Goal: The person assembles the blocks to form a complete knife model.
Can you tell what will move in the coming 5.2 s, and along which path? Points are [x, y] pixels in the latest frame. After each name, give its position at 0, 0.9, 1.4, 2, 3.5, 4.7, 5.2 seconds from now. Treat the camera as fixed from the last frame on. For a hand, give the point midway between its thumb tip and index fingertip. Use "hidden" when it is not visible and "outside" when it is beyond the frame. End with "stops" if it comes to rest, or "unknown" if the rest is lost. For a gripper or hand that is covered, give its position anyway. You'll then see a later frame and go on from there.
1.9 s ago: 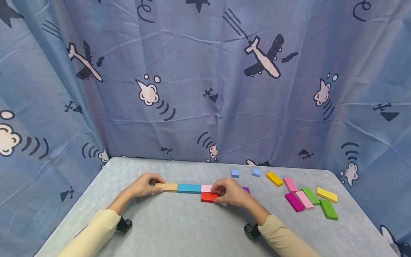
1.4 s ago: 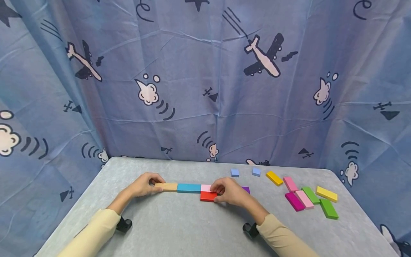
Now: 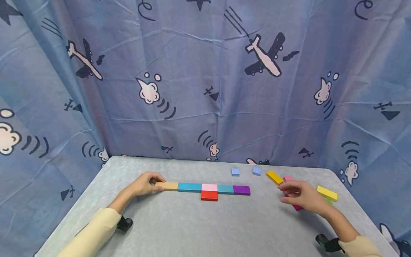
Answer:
magenta block: [296, 203] [296, 203] [295, 200] [288, 196] [252, 186] [211, 188] [201, 188]
right hand: [285, 193] [299, 200] [299, 200] [291, 194] [255, 187] [217, 188] [207, 189]

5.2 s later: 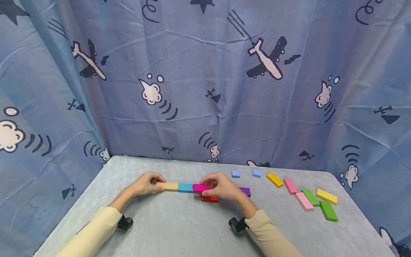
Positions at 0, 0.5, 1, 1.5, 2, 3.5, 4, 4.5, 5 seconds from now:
magenta block: [202, 188] [197, 191] [194, 194] stops
right hand: [208, 190] [202, 192] [200, 194] [198, 195] [198, 195] [197, 194] [210, 189] [246, 188] [289, 196]

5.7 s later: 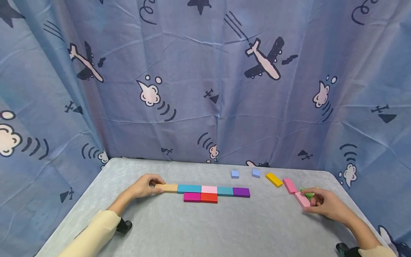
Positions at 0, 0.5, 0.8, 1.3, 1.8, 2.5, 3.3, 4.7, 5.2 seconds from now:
light pink block: [303, 201] [303, 201] [302, 201] [293, 199] [281, 197] [264, 193] [236, 195] [192, 205] [192, 204]
right hand: [307, 201] [307, 200] [306, 201] [297, 198] [284, 195] [266, 192] [242, 196] [202, 205] [201, 206]

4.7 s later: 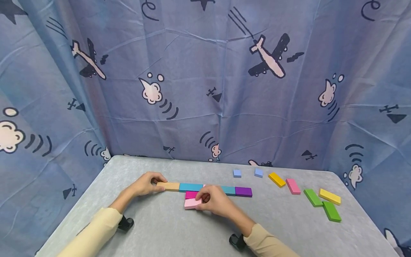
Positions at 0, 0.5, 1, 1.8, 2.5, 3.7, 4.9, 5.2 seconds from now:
right hand: [203, 204] [203, 205] [203, 204] [228, 195] [281, 196] [337, 206] [337, 211] [343, 209]

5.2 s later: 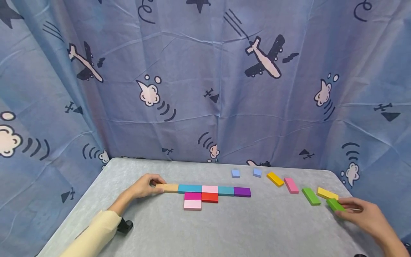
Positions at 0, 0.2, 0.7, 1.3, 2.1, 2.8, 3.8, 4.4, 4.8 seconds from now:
green block: [336, 207] [334, 205] [310, 203] [281, 199] [250, 203] [225, 202] [211, 205] stops
right hand: [341, 207] [338, 204] [316, 202] [286, 197] [254, 202] [231, 203] [217, 207] [218, 207] [224, 206]

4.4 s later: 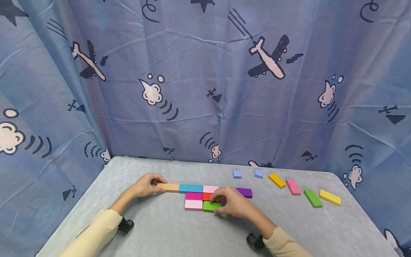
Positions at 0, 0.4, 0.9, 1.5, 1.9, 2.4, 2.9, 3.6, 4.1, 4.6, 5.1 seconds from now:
right hand: [219, 207] [225, 206] [226, 206] [228, 204] [255, 200] [312, 197] [336, 193] stops

